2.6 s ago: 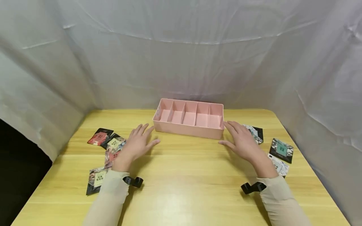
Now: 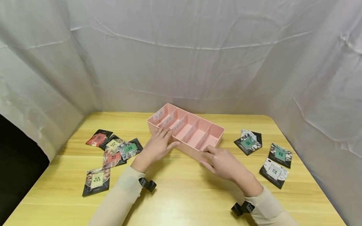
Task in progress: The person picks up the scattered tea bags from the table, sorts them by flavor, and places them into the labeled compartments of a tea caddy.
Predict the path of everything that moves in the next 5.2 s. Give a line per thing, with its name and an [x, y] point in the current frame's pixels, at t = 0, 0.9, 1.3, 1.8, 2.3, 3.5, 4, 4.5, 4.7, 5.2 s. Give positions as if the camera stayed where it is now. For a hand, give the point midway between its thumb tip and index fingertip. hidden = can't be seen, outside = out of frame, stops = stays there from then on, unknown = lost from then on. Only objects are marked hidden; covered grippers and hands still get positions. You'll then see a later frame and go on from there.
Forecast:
pink divided tea caddy: [186, 131] [184, 139] [178, 148] [178, 150] [178, 150] [188, 155] [192, 156] stops
left hand: [177, 136] [181, 143] [176, 150] [168, 152] [167, 152] [173, 150] [176, 150] stops
right hand: [202, 160] [188, 177] [192, 161] [192, 145] [192, 146] [206, 157] [209, 161] [215, 151] [221, 144] [236, 138]

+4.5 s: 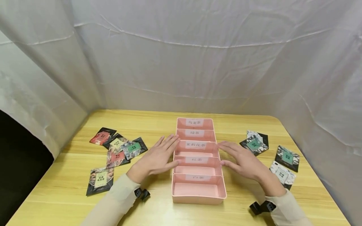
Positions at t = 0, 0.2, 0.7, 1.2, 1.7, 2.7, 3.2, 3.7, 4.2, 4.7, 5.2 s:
green and black tea bag: [254, 145] [254, 145] [254, 145] [254, 145] [254, 145] [253, 145] [249, 145] [246, 140] [237, 133] [216, 133] [202, 143]
right hand: [220, 153] [227, 146] [242, 140] [255, 139] [258, 143] [257, 144] [253, 139] [251, 134] [245, 129] [225, 130] [208, 138]

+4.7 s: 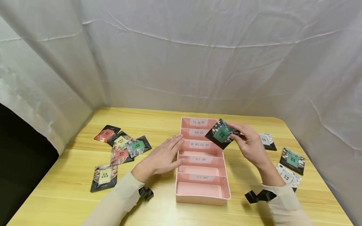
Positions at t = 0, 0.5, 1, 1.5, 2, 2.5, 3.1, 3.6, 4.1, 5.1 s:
green and black tea bag: [221, 134] [206, 143] [202, 150] stops
white and black tea bag: [266, 141] [266, 141] [266, 141] [266, 141] [266, 141] [266, 141] [266, 141] [266, 141] [264, 140] [262, 148]
right hand: [230, 130] [213, 138] [206, 146] [208, 146] [215, 138] [235, 131] [255, 131] [262, 132] [263, 137] [265, 140]

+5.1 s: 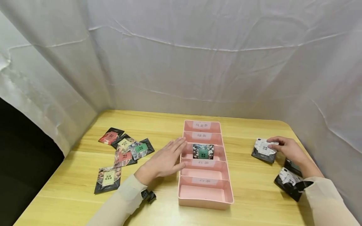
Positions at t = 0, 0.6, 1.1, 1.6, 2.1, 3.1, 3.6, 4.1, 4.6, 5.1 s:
white and black tea bag: [265, 151] [258, 147] [250, 147] [239, 149] [223, 162] [200, 186] [199, 190] stops
right hand: [269, 143] [262, 138] [255, 139] [244, 143] [229, 156] [204, 181] [206, 186] [219, 173] [249, 163] [276, 162]

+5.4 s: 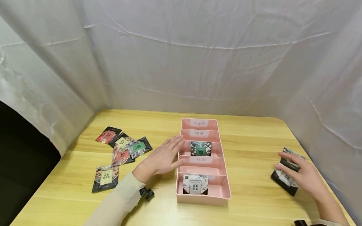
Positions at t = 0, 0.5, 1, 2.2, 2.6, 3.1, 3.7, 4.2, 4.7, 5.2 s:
white and black tea bag: [285, 180] [285, 180] [287, 179] [275, 172] [268, 164] [249, 158] [231, 168] [218, 175] [211, 183] [210, 188]
right hand: [279, 159] [284, 167] [284, 173] [278, 165] [270, 159] [252, 155] [233, 164] [220, 172] [211, 180] [211, 180]

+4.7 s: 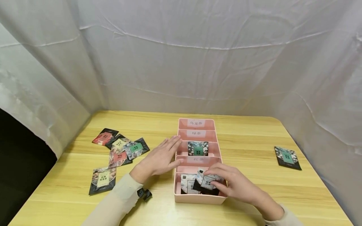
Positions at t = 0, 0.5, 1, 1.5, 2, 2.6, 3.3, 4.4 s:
right hand: [208, 179] [209, 180] [219, 168] [243, 149] [263, 142] [279, 144] [283, 149] [282, 157]

